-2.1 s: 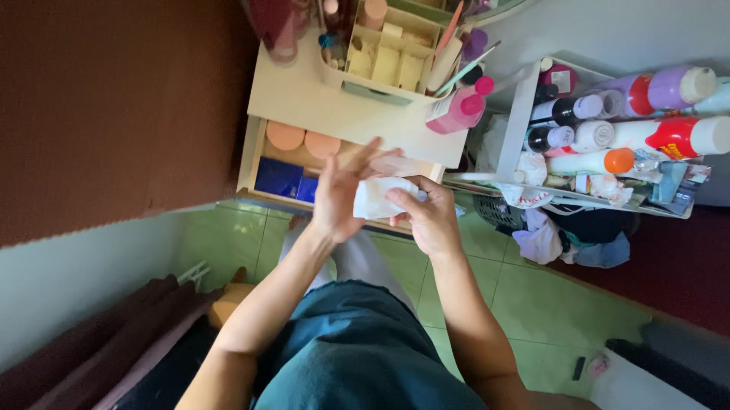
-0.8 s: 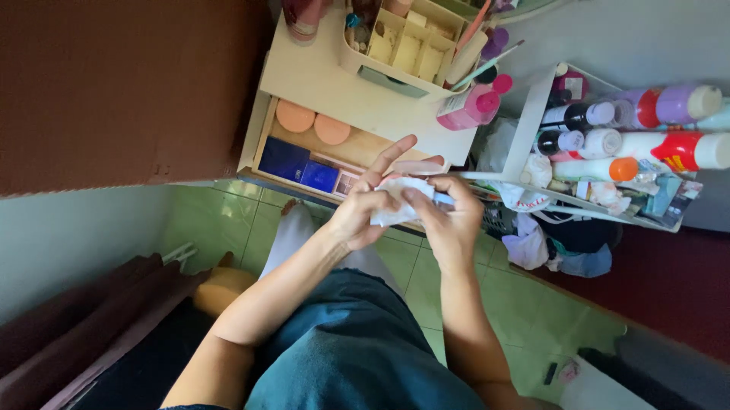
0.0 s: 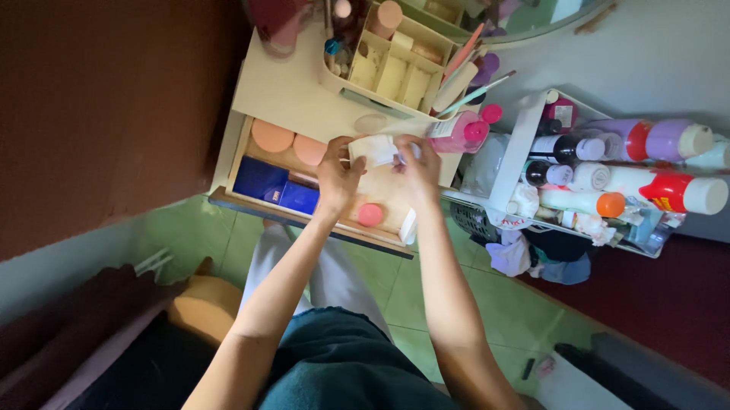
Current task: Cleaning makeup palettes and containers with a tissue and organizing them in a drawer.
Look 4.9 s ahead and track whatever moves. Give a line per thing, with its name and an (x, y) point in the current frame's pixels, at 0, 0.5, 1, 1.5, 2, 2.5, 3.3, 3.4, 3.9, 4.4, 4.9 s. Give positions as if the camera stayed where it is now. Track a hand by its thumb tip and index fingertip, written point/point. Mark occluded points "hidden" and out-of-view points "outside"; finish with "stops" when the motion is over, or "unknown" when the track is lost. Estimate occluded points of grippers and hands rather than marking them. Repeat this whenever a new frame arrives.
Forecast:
small round light-blue container: (411, 151) (419, 174) (386, 155) (368, 151) (367, 152) (369, 154) (372, 152) (370, 150) (370, 153) (367, 153) (417, 180)
left hand: (361, 159)/(351, 139) (361, 173)/(345, 146) (366, 180)/(342, 140) (370, 173)/(356, 137) (372, 167)/(361, 139) (373, 173)/(363, 139) (372, 174)/(362, 141) (372, 175)/(363, 141) (370, 174)/(360, 146) (367, 175)/(363, 146) (361, 165)/(364, 155)
right hand: (401, 145)/(401, 139) (425, 185)/(422, 152) (390, 166)/(405, 138) (368, 163)/(366, 141) (369, 163)/(371, 149) (367, 160)/(369, 148) (371, 162)/(372, 155) (371, 160)/(372, 156) (373, 161)/(370, 160) (375, 160)/(373, 158) (419, 185)/(429, 176)

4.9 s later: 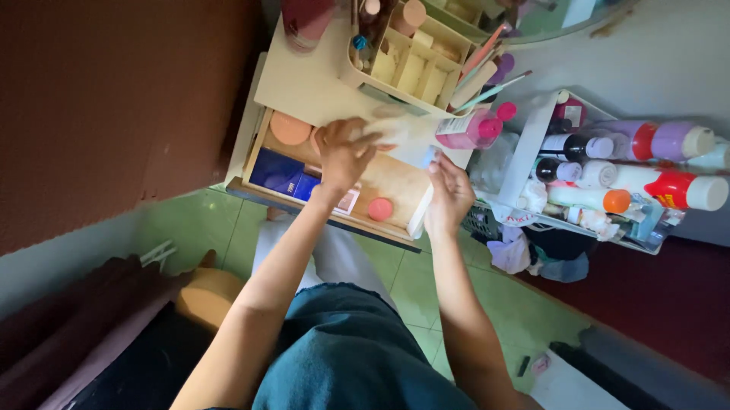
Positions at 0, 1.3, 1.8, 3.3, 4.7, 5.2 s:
white tissue: (386, 131) (374, 160) (371, 183) (470, 202) (474, 225) (460, 222)
round pink powder compact with clear lid: (386, 141) (386, 141) (386, 141) (398, 165) (437, 235) (436, 228)
small round light-blue container: (430, 158) (414, 157) (411, 133) stops
left hand: (372, 147)/(376, 136) (354, 170)/(360, 162) (355, 194)/(365, 189) (406, 188)/(376, 120) (446, 186)/(467, 190) (442, 186)/(469, 178)
right hand: (430, 166)/(439, 157) (410, 166)/(417, 140) (403, 152)/(427, 127) (476, 219)/(476, 199) (483, 232)/(488, 233) (467, 229)/(466, 215)

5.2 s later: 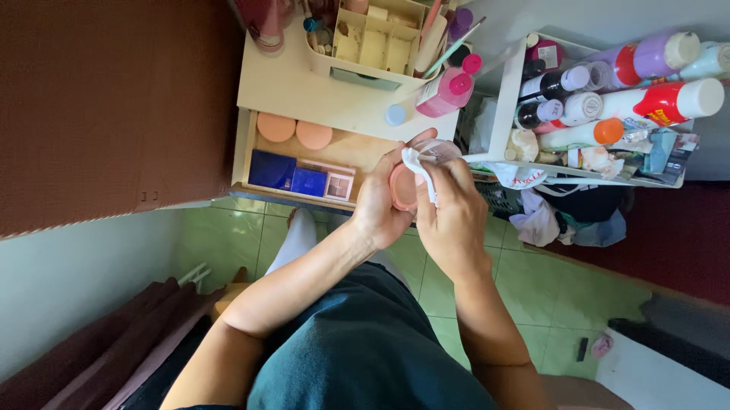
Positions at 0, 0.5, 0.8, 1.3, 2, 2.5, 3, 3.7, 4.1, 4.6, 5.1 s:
white tissue: (419, 171) (413, 180) (436, 173) (414, 145) (387, 135) (336, 111) (348, 117) (348, 117) (339, 118) (342, 121) (344, 128)
round pink powder compact with clear lid: (405, 187) (406, 192) (409, 185) (365, 155) (346, 119) (339, 116) hidden hidden hidden hidden hidden
small round light-blue container: (395, 115) (395, 115) (395, 115) (395, 115) (395, 115) (395, 115) (390, 120) (368, 116) (358, 119) (357, 121) (360, 130)
left hand: (403, 144)/(431, 134) (399, 141)/(436, 133) (400, 137)/(435, 133) (346, 125)/(370, 121) (359, 139)/(344, 101) (336, 139)/(308, 99) (329, 123)/(307, 104) (326, 122)/(312, 107) (330, 132)/(324, 109) (347, 137)/(336, 104) (349, 140)/(342, 108)
right hand: (419, 173)/(418, 160) (422, 182)/(415, 170) (437, 181)/(434, 172) (417, 140)/(421, 142) (384, 132)/(392, 129) (347, 110)/(337, 108) (382, 122)/(378, 98) (357, 118)/(362, 96) (351, 114)/(355, 94) (349, 128)/(348, 110) (350, 138)/(350, 122)

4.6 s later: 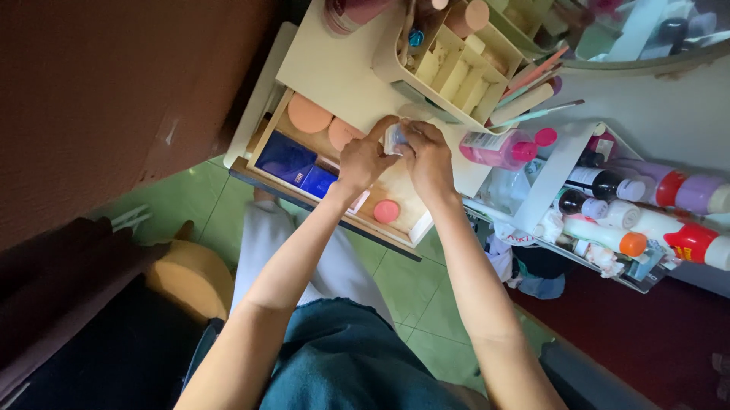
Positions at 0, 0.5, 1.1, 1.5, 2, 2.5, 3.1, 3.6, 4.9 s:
small round light-blue container: (399, 136) (396, 144) (404, 142) stops
right hand: (396, 146)/(402, 128) (390, 155)/(396, 138) (410, 144)/(410, 133) (402, 149)/(409, 132) (401, 148)/(408, 136) (401, 146)/(407, 134) (402, 149)/(410, 140) (408, 162)/(409, 140) (402, 160)/(400, 142)

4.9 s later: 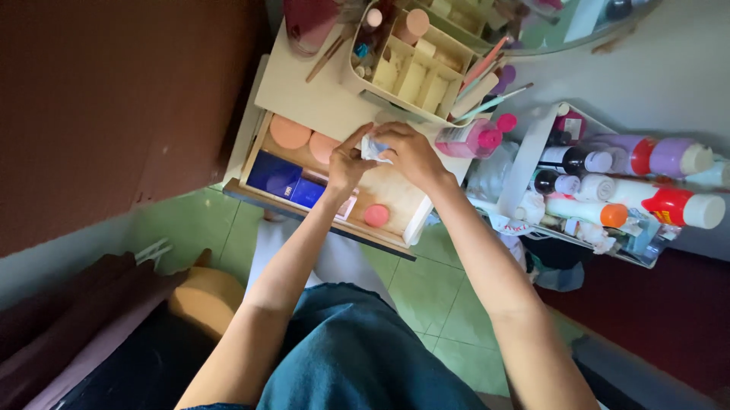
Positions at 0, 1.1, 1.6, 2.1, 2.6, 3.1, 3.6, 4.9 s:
small round light-blue container: (381, 143) (385, 135) (389, 143) (382, 143) (395, 143) (408, 142) (386, 135) (389, 135)
right hand: (377, 157)/(372, 141) (383, 146)/(378, 128) (393, 151)/(385, 137) (384, 152)/(376, 148) (382, 154)/(373, 143) (402, 151)/(409, 130) (378, 141)/(388, 118) (381, 141)/(394, 123)

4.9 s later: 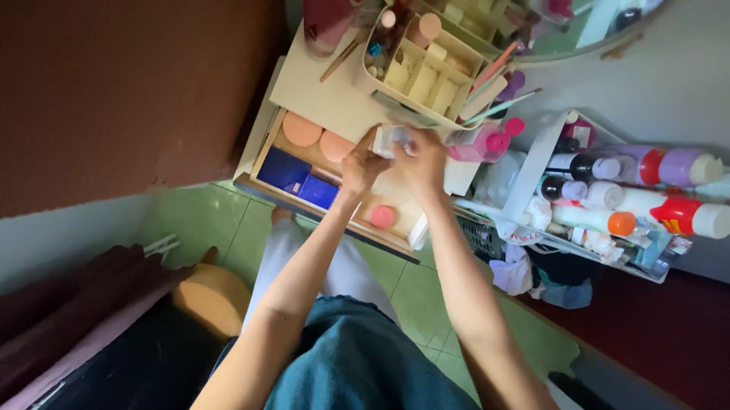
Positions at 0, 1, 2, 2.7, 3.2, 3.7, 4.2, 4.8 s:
white tissue: (388, 141) (399, 132) (411, 216) (487, 263) (500, 349) (479, 280) (482, 294) (449, 284)
round pink powder compact with clear lid: hidden (406, 141) (406, 141) (469, 247) (512, 345) (435, 269) (448, 285) (454, 293)
small round light-blue container: (401, 138) (435, 153) (444, 158) stops
left hand: (393, 161)/(378, 123) (386, 125)/(378, 119) (374, 190)/(375, 155) (454, 271)/(463, 218) (491, 376)/(524, 307) (418, 212)/(461, 220) (445, 234)/(478, 225) (450, 237)/(473, 240)
right hand: (393, 143)/(408, 125) (423, 159)/(445, 145) (407, 215)/(419, 206) (488, 249)/(482, 224) (498, 334)/(514, 290) (463, 283)/(483, 252) (484, 292)/(503, 282) (458, 270)/(476, 286)

